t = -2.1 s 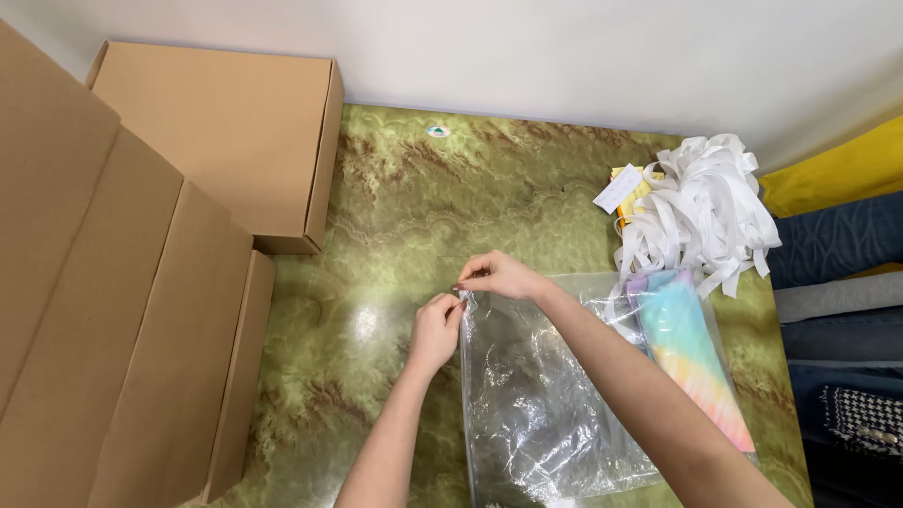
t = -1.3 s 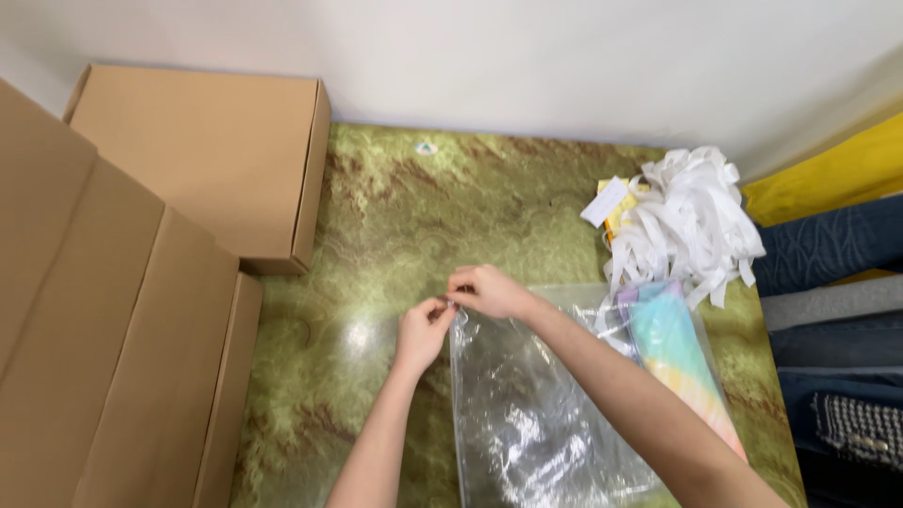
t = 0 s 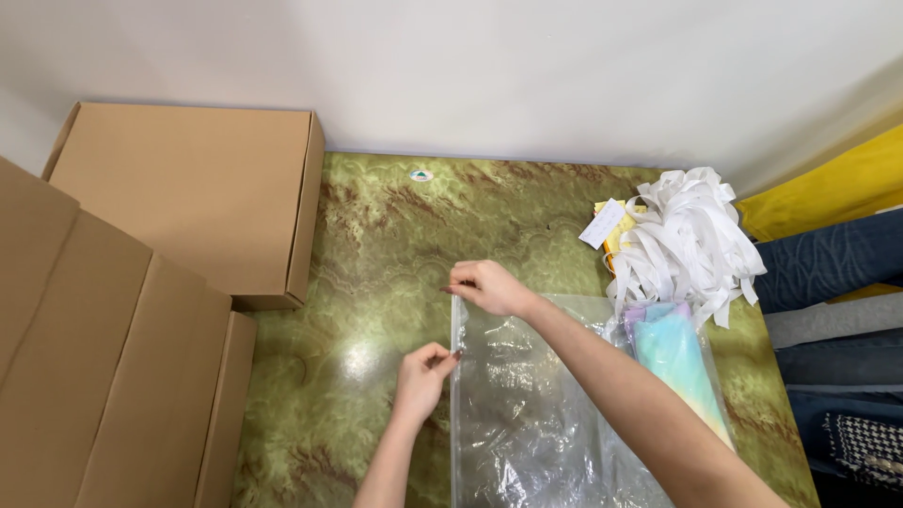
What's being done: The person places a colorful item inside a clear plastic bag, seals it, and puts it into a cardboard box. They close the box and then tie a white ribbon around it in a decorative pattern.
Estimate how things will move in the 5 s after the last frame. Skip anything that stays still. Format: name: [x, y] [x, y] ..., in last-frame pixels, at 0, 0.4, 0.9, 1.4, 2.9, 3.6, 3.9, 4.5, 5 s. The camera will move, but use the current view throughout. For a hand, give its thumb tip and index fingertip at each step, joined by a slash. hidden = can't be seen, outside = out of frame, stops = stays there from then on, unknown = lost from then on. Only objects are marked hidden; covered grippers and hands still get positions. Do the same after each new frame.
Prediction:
clear plastic bag with rainbow tie-dye item: [586, 409] [572, 394] [560, 401] [576, 419] [751, 459] [740, 434] [758, 433] [729, 407] [720, 400]
left hand: [457, 357]/[456, 368] [444, 445]/[439, 454] [439, 485]/[420, 500] [446, 465]/[442, 484] [683, 507]/[675, 501] [700, 414]/[690, 377] [694, 378]/[691, 334] [684, 368]/[679, 326] [676, 365]/[673, 325]
right hand: [443, 290]/[466, 294] [459, 254]/[477, 264] [458, 252]/[475, 264] [554, 373]/[575, 342] [717, 438]/[674, 419] [750, 432]/[760, 416] [718, 400]/[745, 374] [687, 394]/[714, 367] [678, 391]/[709, 365]

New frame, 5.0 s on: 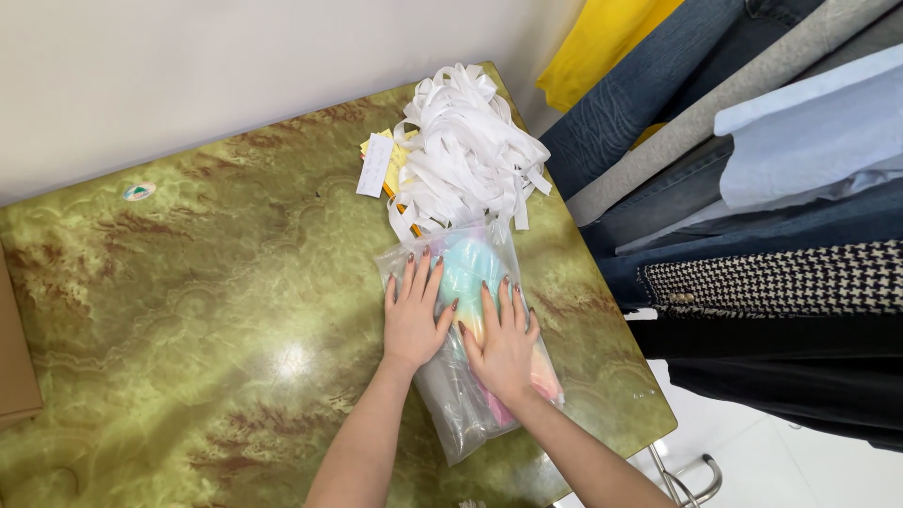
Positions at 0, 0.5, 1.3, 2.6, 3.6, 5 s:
clear plastic bag with rainbow tie-dye item: [470, 336] [474, 340] [472, 350] [563, 389] [527, 392] [527, 392]
brown cardboard mailer box: [14, 346] [14, 346] [14, 346] [14, 346] outside [248, 285]
left hand: [455, 302]/[441, 262] [457, 304]/[441, 264] [429, 337]/[421, 337] [353, 407]/[341, 395] outside/[82, 497] outside
right hand: [462, 328]/[484, 289] [464, 328]/[486, 288] [506, 323]/[519, 318] [516, 311]/[537, 270] outside [335, 339]/[356, 351]

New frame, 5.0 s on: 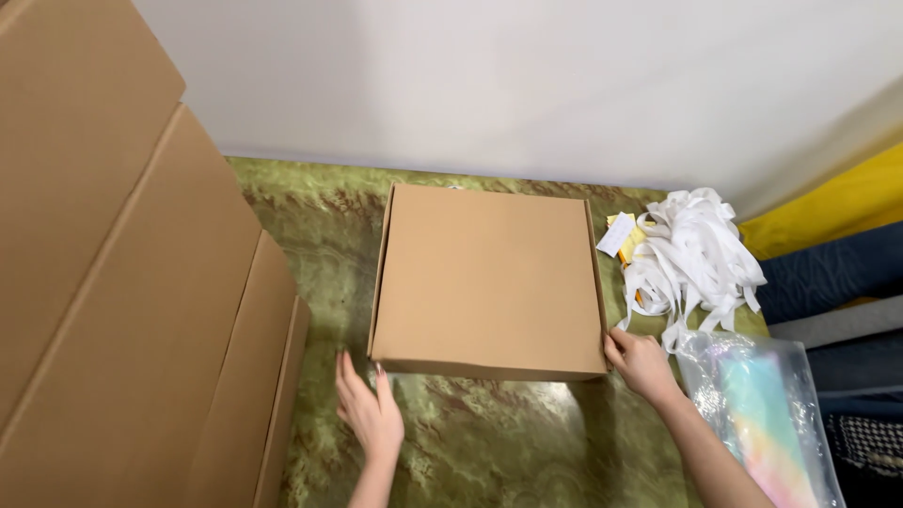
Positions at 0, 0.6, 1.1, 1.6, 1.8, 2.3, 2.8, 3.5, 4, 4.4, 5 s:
clear plastic bag with rainbow tie-dye item: [759, 423] [759, 423] [759, 423] [759, 423] [759, 423] [759, 423] [759, 423] [759, 423] [824, 457] [792, 455] outside
brown cardboard mailer box: [487, 282] [492, 299] [499, 310] [504, 326] [515, 332] [517, 307] [502, 280] [490, 275] stops
left hand: [377, 371]/[345, 354] [376, 360]/[371, 365] [387, 368]/[381, 378] [402, 393]/[378, 421] [406, 392]/[385, 411] [389, 204]/[312, 167] [447, 376]/[440, 363] [556, 364]/[572, 354] [775, 375]/[768, 355] [778, 367]/[754, 342] [783, 430]/[728, 406]
right hand: [607, 339]/[621, 355] [606, 377]/[595, 377] [613, 376]/[608, 385] [613, 396]/[628, 398] [644, 393]/[659, 381] [766, 175]/[808, 136] [669, 104]/[692, 66] [780, 444]/[775, 434] outside outside outside

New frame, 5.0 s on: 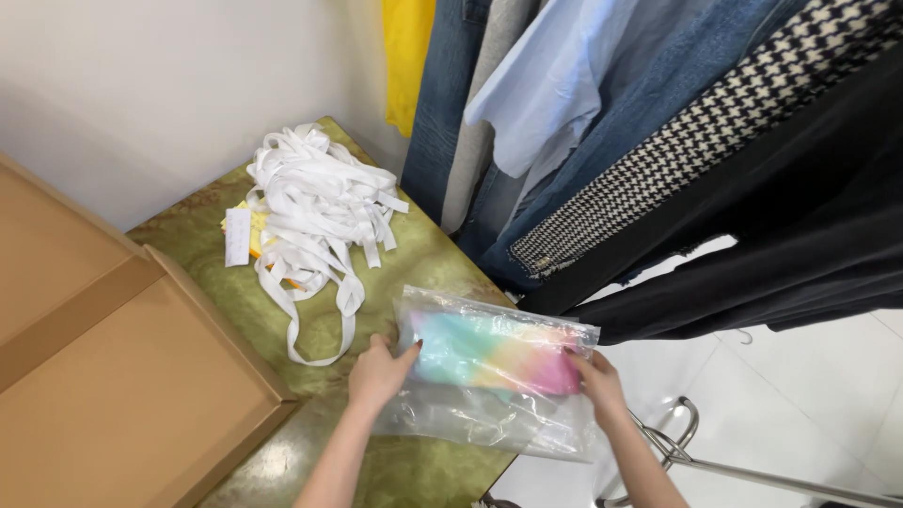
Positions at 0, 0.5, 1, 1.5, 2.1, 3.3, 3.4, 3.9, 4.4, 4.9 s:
clear plastic bag with rainbow tie-dye item: [491, 374] [476, 398] [205, 488] outside outside outside hidden hidden hidden hidden
brown cardboard mailer box: [113, 388] [113, 388] [113, 388] [113, 388] [113, 388] [101, 414] [99, 426] [118, 443] [126, 440] [134, 440]
left hand: [417, 342]/[388, 346] [414, 365]/[394, 379] [127, 494]/[121, 500] outside outside outside outside outside outside outside
right hand: [569, 357]/[569, 351] [535, 374]/[541, 360] [331, 367]/[343, 336] [71, 382]/[88, 350] outside [43, 370]/[75, 306] [107, 405]/[106, 330] [255, 482]/[180, 440] outside/[87, 499] [153, 489]/[203, 395]

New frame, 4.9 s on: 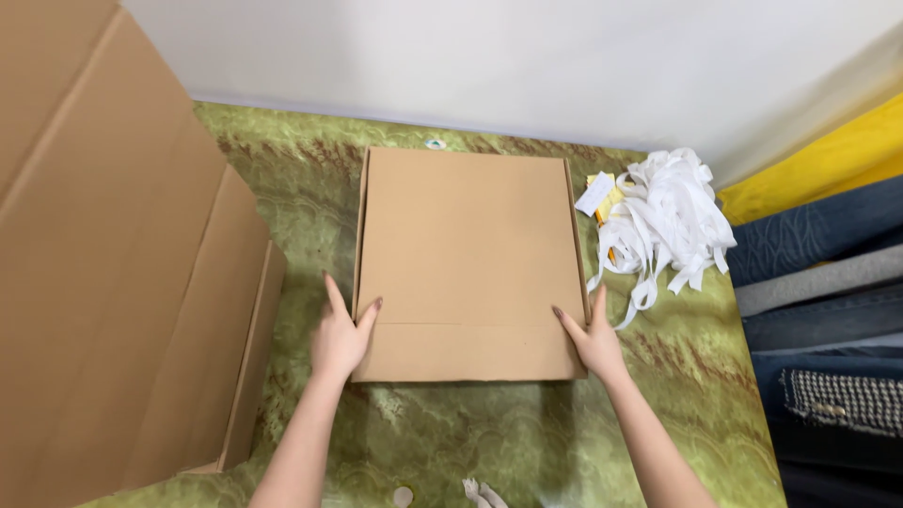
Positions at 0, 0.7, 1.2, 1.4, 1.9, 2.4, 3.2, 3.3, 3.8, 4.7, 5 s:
brown cardboard mailer box: [470, 264] [502, 259] [565, 285] [571, 299] [587, 291] [623, 307] [557, 241] [560, 249] [644, 427] [495, 272] [493, 203]
left hand: [386, 302]/[328, 273] [302, 258]/[302, 217] [360, 234]/[347, 232] [340, 223]/[346, 226] [345, 200]/[332, 193] [356, 190]/[368, 162] [437, 131]/[403, 130] [410, 138]/[371, 141] [366, 276]/[330, 246] [433, 346]/[407, 311] [434, 280]/[412, 248]
right hand: [554, 309]/[601, 281] [702, 271]/[671, 249] [691, 241]/[680, 247] [710, 229]/[699, 254] [706, 211]/[695, 233] [729, 186]/[677, 174] [613, 142]/[608, 138] [629, 155]/[649, 146] [662, 308]/[738, 256] [497, 354]/[522, 310] [493, 296]/[518, 258]

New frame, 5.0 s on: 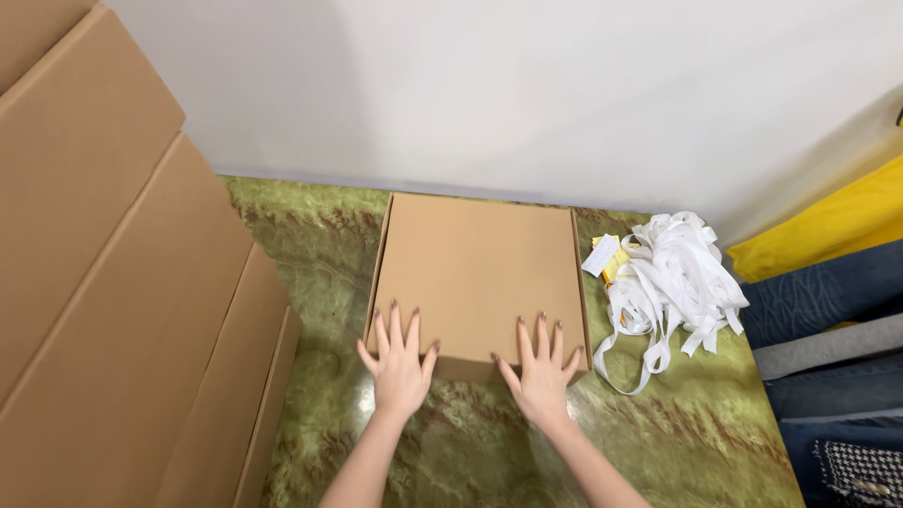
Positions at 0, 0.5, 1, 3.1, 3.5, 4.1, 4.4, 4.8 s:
brown cardboard mailer box: [480, 285] [491, 250] [602, 258] stops
tall stack of cardboard boxes: [124, 296] [124, 296] [124, 296] [274, 288] [264, 285] [288, 227] [295, 213] [292, 195]
left hand: [437, 343]/[417, 311] [441, 290]/[421, 264] [408, 431]/[385, 394] outside outside outside outside outside
right hand: [496, 358]/[520, 320] [496, 303]/[516, 269] [456, 417]/[480, 375] outside [149, 501]/[203, 464] [197, 358]/[238, 348] [222, 330]/[247, 320] [203, 298]/[248, 300]

